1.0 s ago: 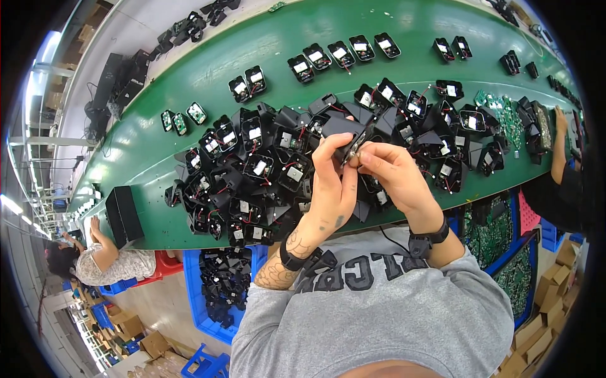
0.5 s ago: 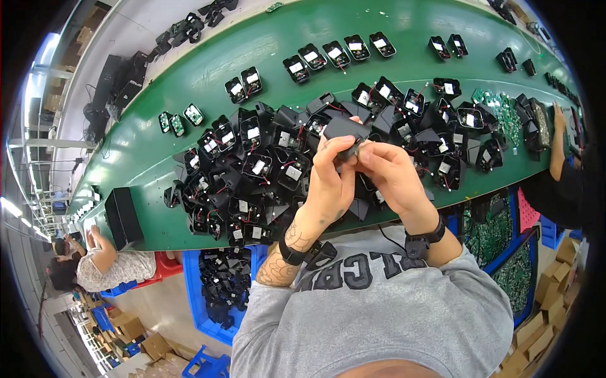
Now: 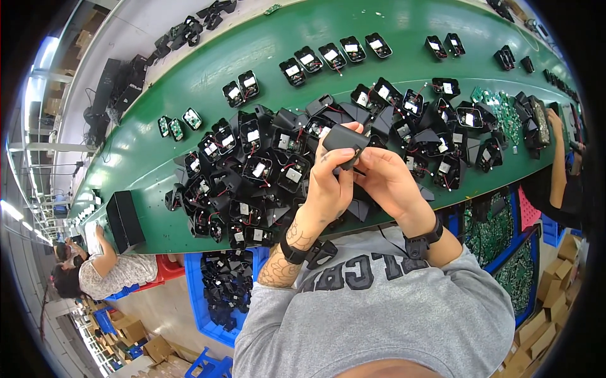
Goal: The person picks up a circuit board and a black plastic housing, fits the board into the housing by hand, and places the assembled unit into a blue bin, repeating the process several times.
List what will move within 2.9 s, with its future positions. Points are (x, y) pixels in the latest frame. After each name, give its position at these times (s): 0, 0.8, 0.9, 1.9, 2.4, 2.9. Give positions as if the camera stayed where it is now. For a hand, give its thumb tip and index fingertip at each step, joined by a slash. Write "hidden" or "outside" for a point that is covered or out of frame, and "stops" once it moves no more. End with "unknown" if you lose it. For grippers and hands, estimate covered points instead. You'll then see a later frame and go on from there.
black plastic housing: (345, 144) (336, 154) (336, 154) (319, 145) (345, 148) (336, 152)
small green circuit board: hidden hidden hidden (344, 146) (365, 146) (357, 153)
left hand: (352, 156)/(348, 150) (349, 156)/(338, 161) (349, 155)/(338, 161) (347, 160)/(314, 140) (349, 164)/(335, 125) (339, 162)/(332, 126)
right hand: (370, 151)/(353, 152) (361, 155)/(349, 159) (362, 155)/(349, 158) (357, 166)/(369, 158) (368, 170)/(362, 143) (363, 168)/(354, 149)

